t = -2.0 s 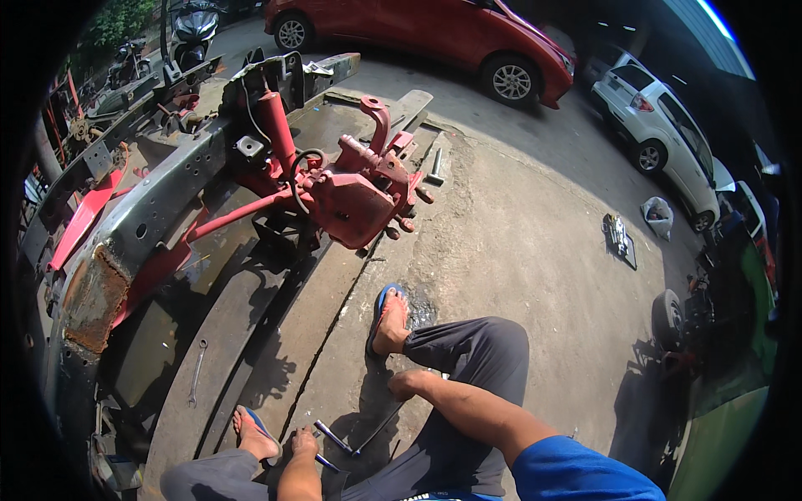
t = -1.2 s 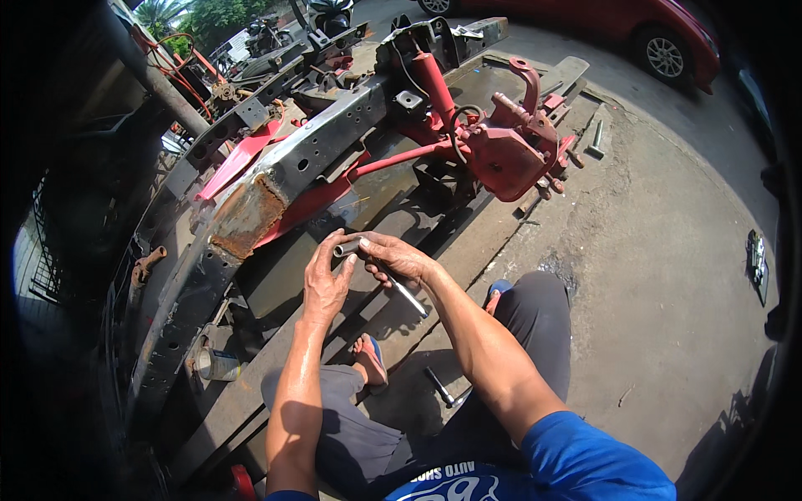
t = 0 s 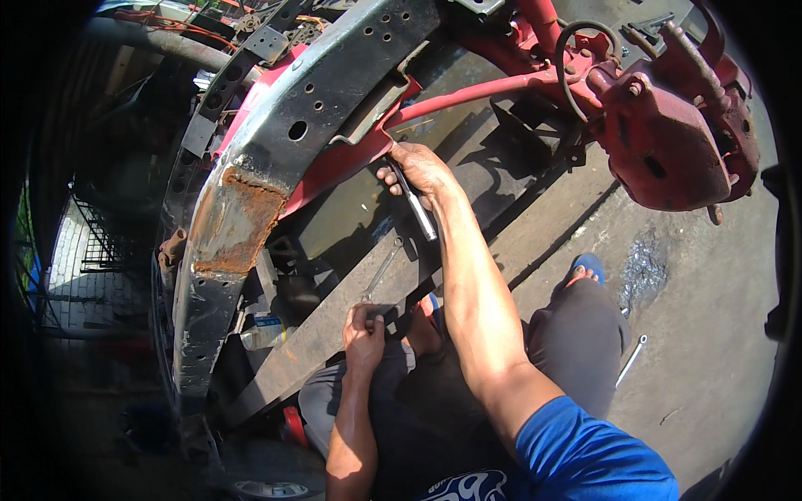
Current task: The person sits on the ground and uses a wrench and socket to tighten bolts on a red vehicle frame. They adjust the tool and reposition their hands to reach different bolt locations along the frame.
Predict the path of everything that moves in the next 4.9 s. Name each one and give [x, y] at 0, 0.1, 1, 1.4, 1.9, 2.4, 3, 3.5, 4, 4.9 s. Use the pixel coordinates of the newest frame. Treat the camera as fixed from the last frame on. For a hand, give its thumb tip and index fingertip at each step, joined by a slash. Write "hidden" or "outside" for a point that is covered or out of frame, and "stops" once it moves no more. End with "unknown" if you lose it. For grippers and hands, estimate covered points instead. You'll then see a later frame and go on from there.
chrome ratchet wrench: [412, 200] [401, 204] [409, 196] [391, 214] [395, 199] [359, 187] [386, 195] [430, 181] [362, 187] [374, 204]
left hand: [379, 319]/[377, 310] [380, 318]/[378, 309] [361, 299]/[362, 293] [324, 250]/[324, 241] [361, 282]/[361, 274] [357, 315]/[357, 311] [369, 309]/[368, 301] [385, 309]/[383, 306] [394, 318]/[388, 309] [415, 318]/[406, 311]
right hand: [386, 139]/[377, 157] [384, 145]/[373, 160] [393, 147]/[376, 161] [386, 151]/[373, 164] [373, 197]/[373, 213] [345, 181]/[349, 183] [362, 194]/[364, 201] [402, 179]/[403, 194] [344, 187]/[356, 190] [361, 199]/[364, 197]

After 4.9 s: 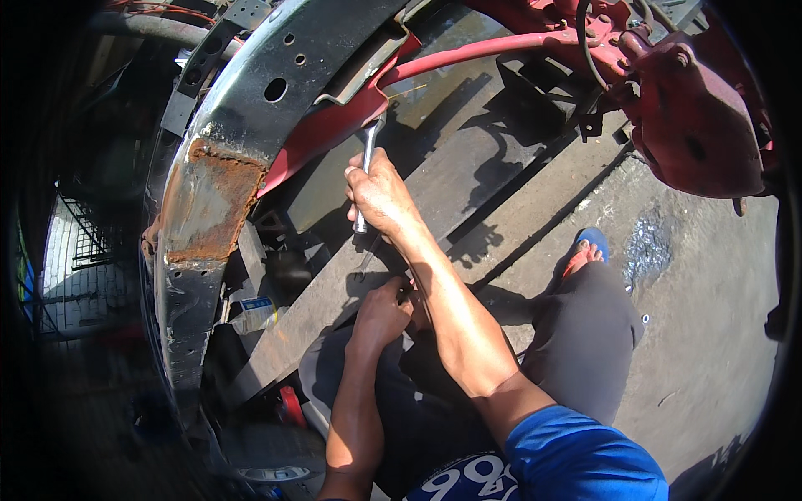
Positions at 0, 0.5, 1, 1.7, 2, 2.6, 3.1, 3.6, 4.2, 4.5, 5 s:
chrome ratchet wrench: [366, 173] [361, 162] [406, 169] [360, 164] [418, 161] [385, 174] [418, 157] [373, 178] [390, 175] [365, 179] [357, 169]
left hand: [413, 296]/[403, 288] [405, 301]/[396, 293] [405, 303]/[393, 302] [408, 307]/[401, 298] [406, 302]/[397, 297] [418, 297]/[408, 291] [414, 296]/[404, 292] [415, 297]/[409, 291] [411, 300]/[406, 296] stops
right hand: [352, 167]/[355, 166] [351, 155]/[356, 161] [377, 144]/[381, 160] [351, 149]/[362, 159] [405, 122]/[381, 151] [390, 136]/[370, 152] [400, 131]/[380, 147] [378, 144]/[364, 150] [383, 134]/[369, 149] [371, 143]/[359, 150] [361, 134]/[356, 147]

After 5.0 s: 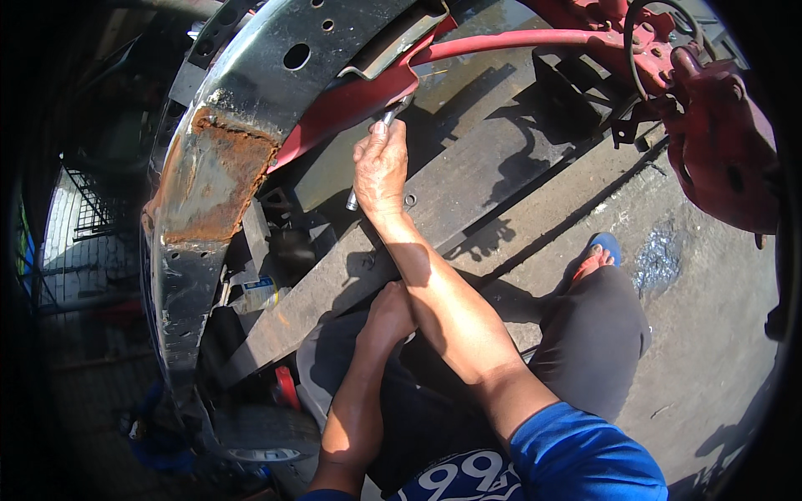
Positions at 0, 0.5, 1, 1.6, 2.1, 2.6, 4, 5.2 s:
chrome ratchet wrench: [376, 150] [418, 159] [441, 151] [413, 163] [395, 163] [375, 150] [340, 139] [359, 140]
left hand: [422, 301]/[419, 289] [420, 291]/[415, 285] [421, 291]/[415, 287] [424, 290]/[417, 284] [397, 241]/[385, 223] [367, 182]/[357, 168] [325, 163]/[319, 163] [348, 243]/[342, 238]
right hand: [383, 114]/[377, 128] [406, 108]/[393, 130] [432, 107]/[407, 128] [411, 111]/[394, 133] [401, 118]/[390, 120] [421, 94]/[404, 94] [407, 96]/[396, 93] [411, 93]/[390, 100]

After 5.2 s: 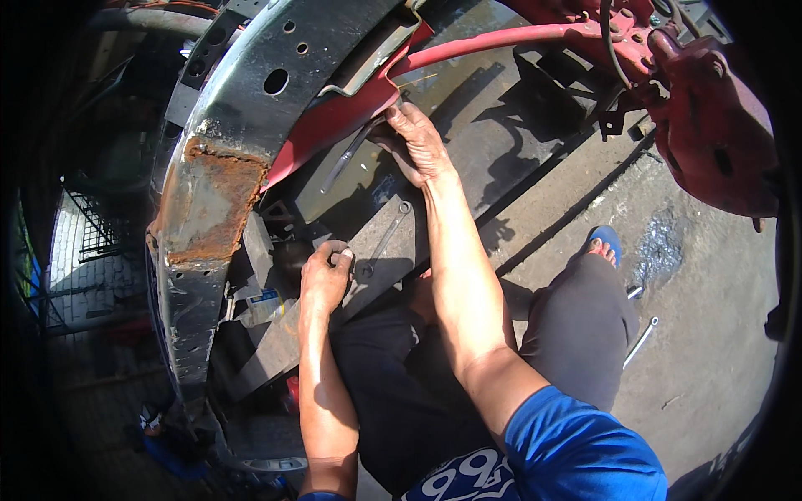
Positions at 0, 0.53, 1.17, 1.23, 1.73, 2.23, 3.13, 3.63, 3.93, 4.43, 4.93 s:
chrome ratchet wrench: [348, 153] [399, 172] [430, 155] [378, 169] [357, 164] [377, 170] [409, 164] [378, 175] [440, 149] [451, 139] [408, 170]
short dark socket: [336, 258] [344, 258] [363, 259] [364, 258] [368, 259] [373, 261] hidden hidden hidden hidden hidden
left hand: [347, 253]/[341, 248] [355, 254]/[348, 248] [374, 258]/[369, 249] [376, 257]/[371, 249] [381, 258]/[376, 252] [386, 261]/[381, 255] [388, 263]/[385, 256] stops
right hand: [395, 103]/[377, 111] [404, 97]/[386, 106] [416, 94]/[393, 103] [409, 98]/[389, 103] [403, 103]/[387, 103] [404, 99]/[390, 105] [413, 97]/[393, 105] [405, 102]/[389, 105] [417, 96]/[393, 110] [416, 94]/[397, 110] [408, 98]/[387, 111]

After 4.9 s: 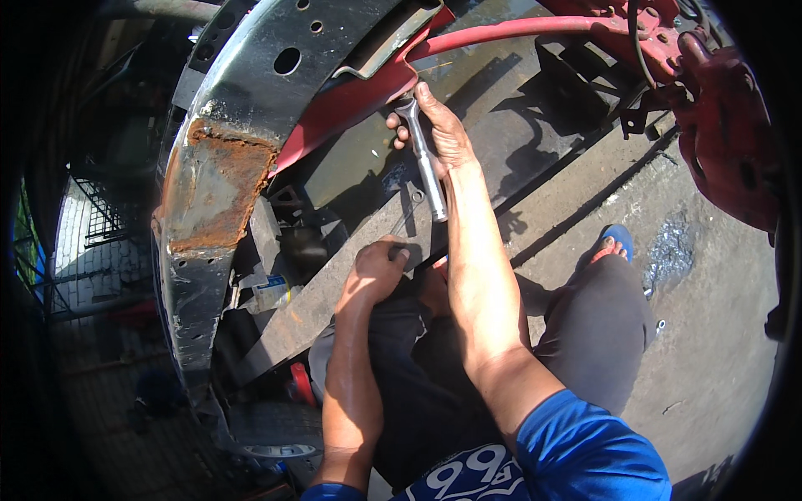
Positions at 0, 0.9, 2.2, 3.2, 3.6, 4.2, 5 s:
chrome ratchet wrench: [422, 158] [419, 148] [534, 336] [525, 327] [541, 386] [497, 417] [413, 454]
deep chrome socket: hidden [446, 86] [578, 194] [541, 234] [582, 197] [460, 292] [476, 342]
rusty bolt: hidden [432, 69] [381, 324] hidden hidden hidden hidden
left hand: [403, 254]/[400, 245] [394, 226]/[395, 220] [377, 332]/[377, 314] [251, 286]/[245, 286] [275, 355]/[270, 338] [444, 387]/[445, 370] [401, 426]/[403, 410]
right hand: [425, 84]/[403, 96] [474, 109]/[462, 99] [558, 312]/[565, 285] [516, 300]/[527, 284] [546, 326]/[522, 313] [463, 394]/[480, 370] [404, 467]/[402, 447]

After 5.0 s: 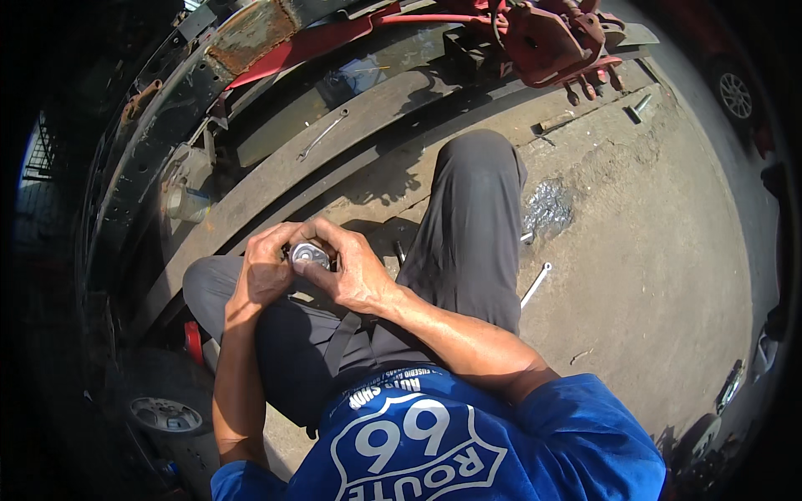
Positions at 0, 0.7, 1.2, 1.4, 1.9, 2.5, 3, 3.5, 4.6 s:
chrome ratchet wrench: [312, 259] [365, 331] [324, 261] [352, 277] [302, 269] [243, 260] hidden hidden [158, 319]
deep chrome socket: [369, 277] [380, 321] [380, 321] [380, 321] [380, 321] [380, 321] [380, 321] [380, 321] hidden
breaker bar with extension: [443, 274] [443, 274] [443, 274] [443, 274] [443, 274] [443, 274] [475, 262] [450, 260] [268, 315]
short dark socket: hidden hidden hidden [317, 252] [272, 260] [229, 271] hidden hidden hidden
left hand: [300, 261]/[306, 236] [289, 264]/[291, 252] [303, 251]/[318, 252] [316, 252]/[315, 259] [278, 264]/[276, 247] [238, 257]/[228, 250] [255, 350]/[255, 351] [318, 356]/[318, 357] [158, 308]/[166, 309]
right hand: [301, 276]/[303, 251] [333, 373]/[317, 362] [319, 265]/[315, 255] [334, 237]/[326, 235] [287, 272]/[287, 238] [298, 245]/[291, 224] [431, 295]/[443, 283] [412, 280]/[420, 274] [312, 319]/[327, 318]

